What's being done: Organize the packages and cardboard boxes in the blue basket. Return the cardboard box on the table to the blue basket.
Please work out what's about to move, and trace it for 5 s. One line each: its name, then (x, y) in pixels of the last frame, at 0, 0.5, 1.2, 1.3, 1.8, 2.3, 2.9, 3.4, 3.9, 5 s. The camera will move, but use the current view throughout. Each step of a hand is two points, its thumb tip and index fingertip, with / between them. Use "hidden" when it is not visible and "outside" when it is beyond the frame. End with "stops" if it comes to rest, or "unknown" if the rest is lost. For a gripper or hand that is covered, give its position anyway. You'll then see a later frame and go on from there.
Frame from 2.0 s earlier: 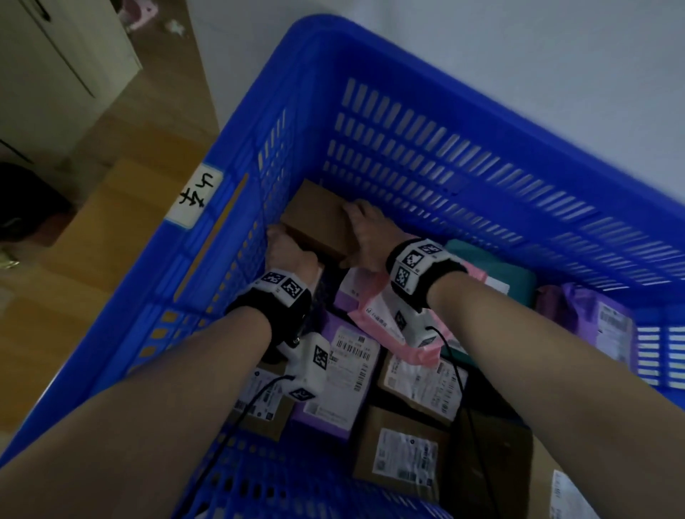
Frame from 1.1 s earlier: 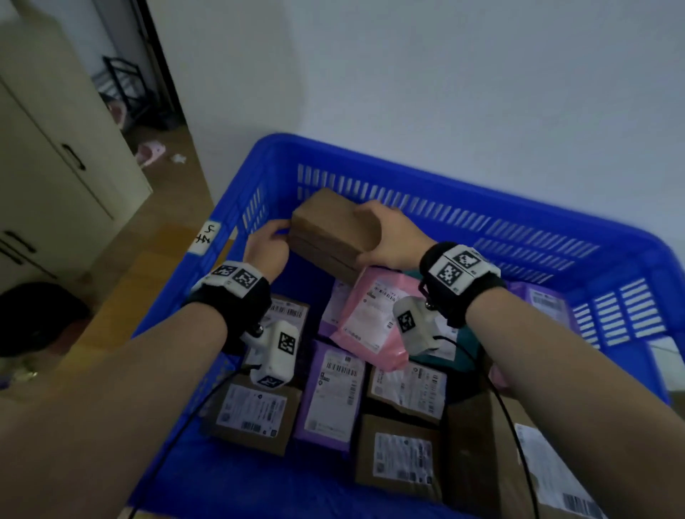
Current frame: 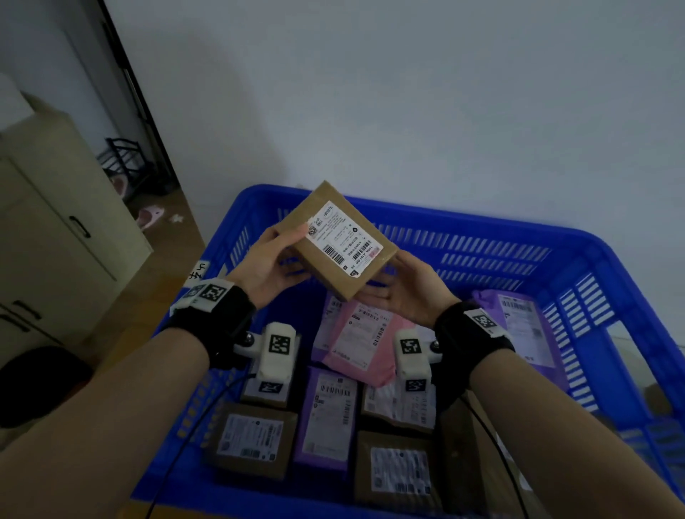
small brown cardboard box: (336, 240) (309, 278) (298, 298) (297, 299) (291, 302) stops
pink mailer bag: (365, 339) (365, 339) (365, 339) (365, 339) (360, 328) (355, 324) (351, 338) stops
left hand: (309, 231)/(306, 228) (288, 270)/(271, 272) (269, 309)/(262, 286) (269, 313)/(269, 290) (329, 322)/(327, 324) (337, 333)/(326, 327) (354, 289)/(355, 276) (596, 249)/(593, 233) outside outside
right hand: (389, 246)/(364, 251) (330, 296)/(332, 278) (315, 310)/(318, 306) (312, 311)/(316, 308) (366, 311)/(376, 289) (383, 349)/(385, 341) (398, 322)/(406, 311) (637, 289)/(644, 274) outside outside

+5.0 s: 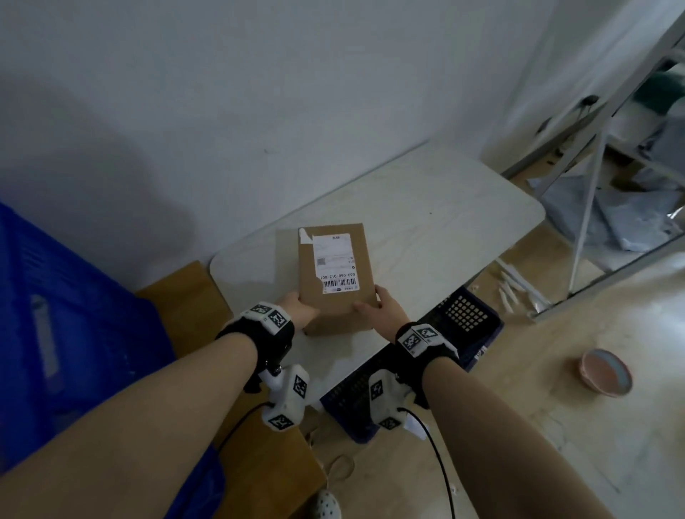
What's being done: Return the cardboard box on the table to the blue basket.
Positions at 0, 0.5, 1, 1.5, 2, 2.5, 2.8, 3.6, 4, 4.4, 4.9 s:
medium cardboard box with white label and corner sticker: (335, 275) (351, 188) hidden hidden hidden hidden hidden outside outside outside outside
left hand: (320, 309)/(311, 300) (314, 238)/(301, 217) unknown
right hand: (354, 302)/(369, 285) (378, 239)/(403, 211) outside unknown

